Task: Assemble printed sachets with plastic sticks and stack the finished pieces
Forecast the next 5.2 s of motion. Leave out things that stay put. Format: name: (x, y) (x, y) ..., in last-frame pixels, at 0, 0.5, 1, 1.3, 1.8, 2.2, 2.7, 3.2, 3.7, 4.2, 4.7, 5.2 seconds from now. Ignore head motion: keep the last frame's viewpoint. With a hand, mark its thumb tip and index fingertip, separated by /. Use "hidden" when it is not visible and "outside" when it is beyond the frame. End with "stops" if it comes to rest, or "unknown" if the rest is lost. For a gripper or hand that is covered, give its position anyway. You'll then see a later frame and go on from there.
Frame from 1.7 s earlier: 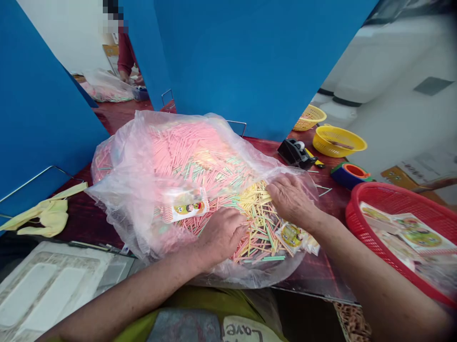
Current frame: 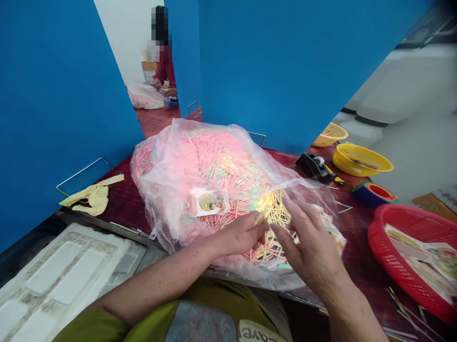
printed sachet: (211, 201) (211, 201) (229, 210) (243, 217) (248, 237) (245, 246) (274, 250) (318, 255) stops
bunch of plastic sticks: (263, 218) (288, 247) (286, 246) (289, 256) (255, 237) (265, 234) hidden hidden hidden hidden hidden hidden
bunch of plastic sticks: hidden hidden hidden hidden hidden hidden hidden hidden (287, 204) (263, 209) (261, 215) (254, 213)
left hand: (266, 227)/(265, 234) (228, 221)/(226, 225) unknown
right hand: (268, 228)/(264, 215) (289, 249)/(284, 255) (295, 250)/(292, 250) (297, 256)/(293, 261) (261, 241)/(253, 242) (281, 247)/(269, 241) (306, 269)/(305, 243) (283, 221)/(288, 212) (292, 212)/(291, 215) (263, 222)/(257, 215) (268, 219)/(265, 227) (263, 228)/(263, 228)

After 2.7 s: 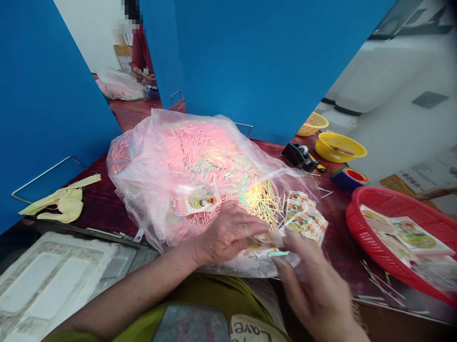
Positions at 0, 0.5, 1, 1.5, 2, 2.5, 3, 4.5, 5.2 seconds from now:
printed sachet: (263, 240) (305, 241) stops
printed sachet: (201, 199) (201, 199) (201, 199) (201, 199) (201, 199) (201, 199) (201, 199) (236, 244) (239, 250)
bunch of plastic sticks: hidden hidden (275, 193) (252, 200) (249, 207) (243, 205) (249, 228) (272, 224) (261, 238)
left hand: (257, 242)/(272, 231) (253, 246)/(248, 246) (253, 223)/(255, 225) (257, 193)/(259, 199) (250, 195)/(253, 201) (243, 188)/(244, 194) (257, 220)/(252, 226) (252, 234)/(243, 239) (250, 238)/(252, 236)
right hand: (293, 258)/(293, 232) (271, 210)/(276, 201) (279, 201)/(279, 203) (252, 213)/(246, 206) (256, 210)/(254, 217) (252, 220)/(252, 219) (254, 225)/(251, 221) (286, 237)/(282, 232) (289, 256)/(268, 245)

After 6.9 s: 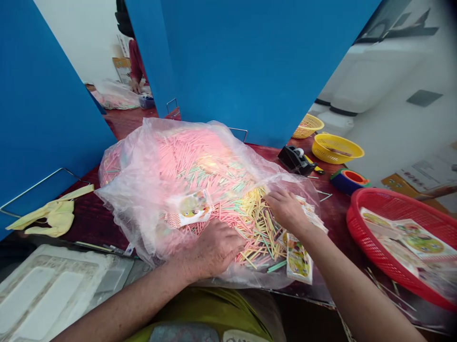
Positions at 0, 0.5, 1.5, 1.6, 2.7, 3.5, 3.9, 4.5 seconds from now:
printed sachet: (191, 207) (191, 207) (191, 207) (191, 207) (195, 197) (244, 247) (249, 242) (247, 240)
bunch of plastic sticks: hidden hidden (228, 204) (226, 206) (273, 232) (255, 245) (274, 233) (277, 222)
left hand: (242, 246)/(246, 246) (244, 224)/(248, 222) (232, 200)/(236, 205) (237, 211)/(239, 216) (193, 186)/(199, 183) (246, 235)/(244, 236) (253, 230)/(246, 232) (251, 225)/(248, 232)
right hand: (274, 204)/(268, 201) (271, 196)/(267, 198) (241, 222)/(236, 216) (238, 224)/(232, 219) (280, 231)/(277, 228) (265, 243)/(261, 250) (285, 240)/(280, 236) (287, 234)/(284, 227)

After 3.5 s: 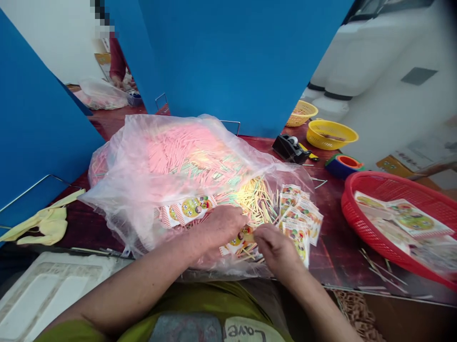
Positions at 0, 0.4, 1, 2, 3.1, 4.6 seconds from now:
printed sachet: (239, 239) (245, 235) (241, 232) (242, 255) (302, 228) (300, 237)
printed sachet: hidden hidden hidden hidden (258, 232) (235, 242)
bunch of plastic sticks: (251, 237) (268, 223) (270, 213) (260, 230) hidden hidden
left hand: (242, 227)/(241, 229) (248, 222)/(242, 225) (245, 218)/(243, 225) (248, 237)/(245, 249) (253, 214)/(253, 217) (261, 205)/(258, 207)
right hand: (260, 234)/(256, 242) (279, 230)/(273, 226) (280, 223)/(276, 218) (276, 234)/(265, 232) (290, 234)/(302, 222) (260, 196)/(259, 199)

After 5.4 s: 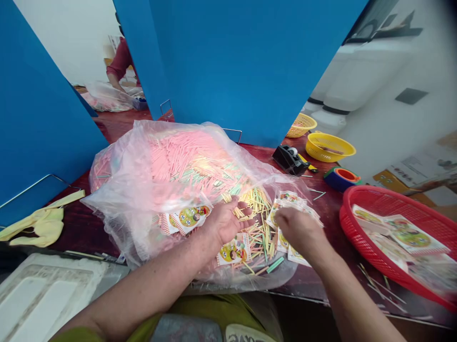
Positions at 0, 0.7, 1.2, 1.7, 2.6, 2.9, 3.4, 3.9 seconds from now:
printed sachet: (233, 251) (233, 251) (239, 252) (244, 244) (232, 246) (234, 253) (228, 255) (229, 248)
bunch of plastic sticks: (234, 204) (244, 210) (248, 225) (252, 241) (252, 234) (250, 245) (243, 242) (245, 236)
left hand: (242, 201)/(240, 201) (257, 231)/(249, 234) (239, 247)/(237, 242) (240, 235)/(238, 243) (243, 235)/(244, 248) (241, 238)/(252, 238) (238, 241)/(250, 240) (233, 239)/(241, 234)
right hand: (272, 216)/(270, 221) (246, 216)/(243, 218) (269, 243)/(265, 251) (262, 242)/(255, 243) (273, 246)/(258, 241) (271, 245)/(257, 243) (267, 249)/(246, 245) (271, 244)/(254, 237)

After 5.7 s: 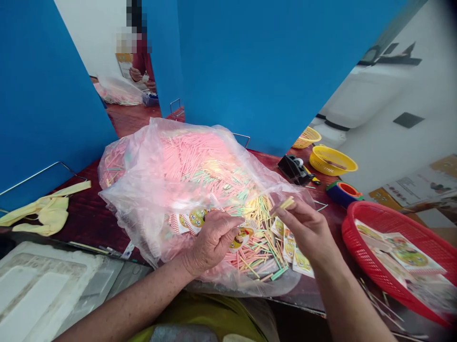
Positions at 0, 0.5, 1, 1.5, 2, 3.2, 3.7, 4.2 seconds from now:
printed sachet: (243, 235) (239, 238) (295, 249) (298, 252) (300, 255) stops
small bunch of yellow plastic sticks: (286, 203) (244, 224) hidden hidden hidden hidden hidden hidden
left hand: (237, 231)/(247, 221) (232, 234)/(244, 224) (241, 238)/(248, 228) (243, 258)/(237, 257) (246, 255)/(241, 254) (240, 202)/(246, 210) (253, 207)/(254, 220) (257, 257)/(258, 251)
right hand: (278, 209)/(275, 212) (253, 241)/(252, 210) (303, 245)/(304, 225) (278, 240)/(269, 225) (268, 228)/(265, 230) (247, 220)/(239, 217) (251, 224)/(243, 220) (259, 240)/(252, 242)

